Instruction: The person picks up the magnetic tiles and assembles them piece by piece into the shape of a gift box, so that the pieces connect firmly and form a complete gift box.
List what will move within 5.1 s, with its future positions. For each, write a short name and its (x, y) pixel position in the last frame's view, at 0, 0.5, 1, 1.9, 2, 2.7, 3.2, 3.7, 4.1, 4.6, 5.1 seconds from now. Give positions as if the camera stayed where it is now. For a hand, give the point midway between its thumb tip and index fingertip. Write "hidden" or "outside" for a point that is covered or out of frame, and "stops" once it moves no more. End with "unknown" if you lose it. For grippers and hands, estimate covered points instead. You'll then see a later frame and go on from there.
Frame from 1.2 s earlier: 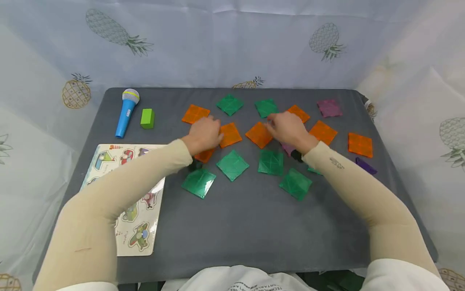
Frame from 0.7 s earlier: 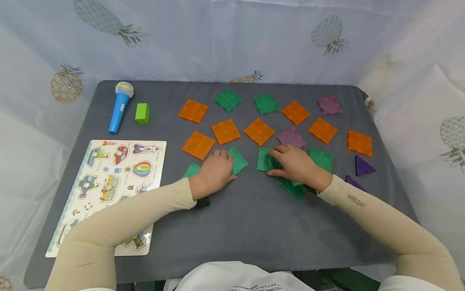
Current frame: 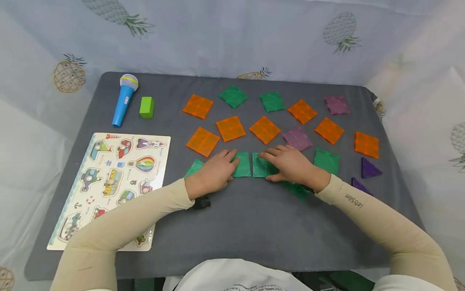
green square tile: (195, 168) (195, 168) (195, 168) (195, 168) (195, 168) (195, 168) (195, 168) (195, 168) (195, 168) (195, 168) (212, 172)
orange square tile: (231, 129) (231, 129) (231, 129) (237, 142) (238, 146) stops
orange square tile: (264, 130) (264, 130) (264, 130) (262, 129) (262, 129) (264, 142) (260, 147) stops
orange square tile: (203, 141) (203, 141) (203, 141) (203, 141) (203, 141) (203, 141) (203, 141) (207, 141) (211, 141) stops
left hand: (236, 169) (237, 173) (239, 172) (238, 145) (239, 149) (242, 151) (238, 146) (208, 142) (214, 141) (212, 151) (213, 161)
right hand: (262, 169) (260, 173) (260, 168) (261, 131) (261, 131) (261, 143) (256, 152) stops

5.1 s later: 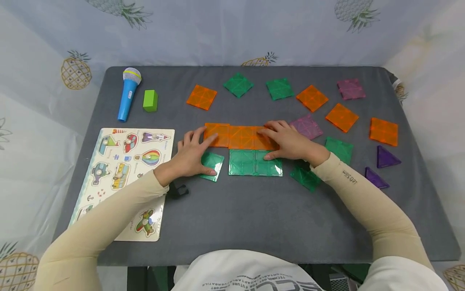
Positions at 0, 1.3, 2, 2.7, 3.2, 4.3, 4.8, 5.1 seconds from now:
green square tile: (210, 166) (221, 157) stops
green square tile: (307, 177) (304, 171) (298, 160) (295, 163) stops
orange square tile: (202, 97) (206, 98) (202, 105) (202, 105) (205, 108) (293, 137) stops
purple square tile: (307, 127) (307, 127) (307, 127) (306, 124) (319, 119) (323, 116) (322, 118) (321, 123)
left hand: (217, 153) (205, 95) (201, 104) (201, 105) (204, 109) (289, 141) (262, 148) (255, 148)
right hand: (261, 144) (298, 170) (290, 162) (295, 138) (306, 132) (310, 130) (310, 131) (313, 128)

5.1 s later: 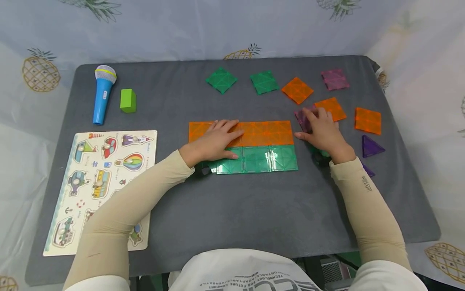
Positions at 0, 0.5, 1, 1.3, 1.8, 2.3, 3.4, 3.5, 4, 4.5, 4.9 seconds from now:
green square tile: (264, 82) (264, 82) (264, 82) (264, 82) (260, 86) (226, 112) stops
green square tile: (222, 80) (222, 80) (222, 80) (222, 80) (222, 80) (222, 80) (218, 79) (221, 79) (258, 108) (255, 108) (250, 111)
left hand: (242, 145) (241, 144) (237, 144) (236, 144) (221, 133) (184, 124) (192, 129) stops
right hand: (300, 121) (303, 120) (299, 109) (276, 88) (261, 84) (226, 109) (219, 76) (222, 77) (256, 107) (255, 109) (251, 111)

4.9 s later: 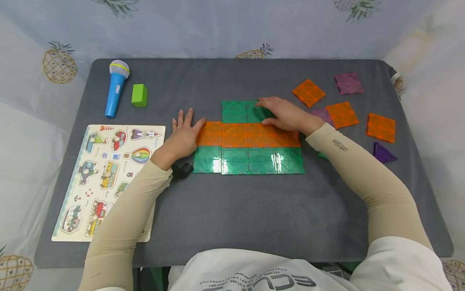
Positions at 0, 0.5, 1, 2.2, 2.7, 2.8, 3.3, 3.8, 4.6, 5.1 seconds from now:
orange square tile: (309, 93) (305, 90) (253, 138) (236, 189) stops
orange square tile: (342, 115) (342, 115) (342, 115) (342, 115) (343, 117) (345, 117) (350, 125) (275, 177) (261, 190) (264, 189)
purple square tile: (323, 116) (323, 116) (323, 116) (323, 116) (319, 119) (321, 114) (329, 108) stops
right hand: (260, 112) (304, 87) (254, 142) (330, 105) (341, 114) (342, 113) (344, 108) (273, 177) (256, 194) (254, 191)

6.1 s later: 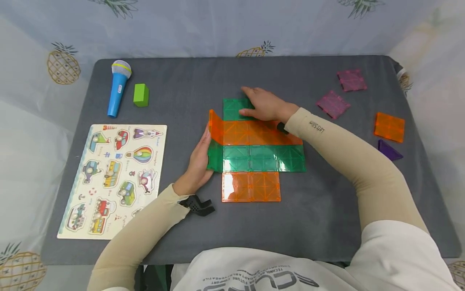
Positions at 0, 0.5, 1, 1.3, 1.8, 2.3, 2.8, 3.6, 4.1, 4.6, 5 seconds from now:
green square tile: (256, 109) (261, 107) (267, 114) stops
orange square tile: (288, 137) (288, 137) (288, 137) (288, 137) (289, 133) (287, 130) (281, 126) stops
orange square tile: (237, 187) (237, 187) (237, 187) (237, 187) (237, 187) (237, 187) (237, 187) (236, 187) (237, 171) stops
orange square tile: (266, 187) (266, 187) (266, 187) (266, 187) (266, 187) (266, 187) (266, 187) (262, 187) (258, 171) (270, 170) (270, 170)
left hand: (209, 124) (217, 123) stops
right hand: (239, 100) (236, 98) (238, 129) (258, 127) (287, 148) (288, 143) (264, 187) (249, 198) (252, 169) (281, 148) (335, 146)

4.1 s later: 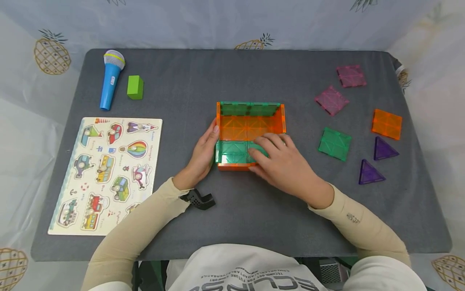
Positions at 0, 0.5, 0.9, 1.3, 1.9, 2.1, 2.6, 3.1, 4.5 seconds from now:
green square tile: (335, 143) (335, 143) (334, 142) (327, 133) (249, 111) (239, 113) stops
orange square tile: (256, 167) (268, 166) stops
orange square tile: (387, 124) (387, 124) (387, 124) (387, 124) (387, 124) (387, 124) (387, 124) (387, 124) (355, 92)
right hand: (250, 165) (279, 144) (333, 143) (329, 137) (249, 112) (236, 115) (230, 115) (240, 109) (357, 94)

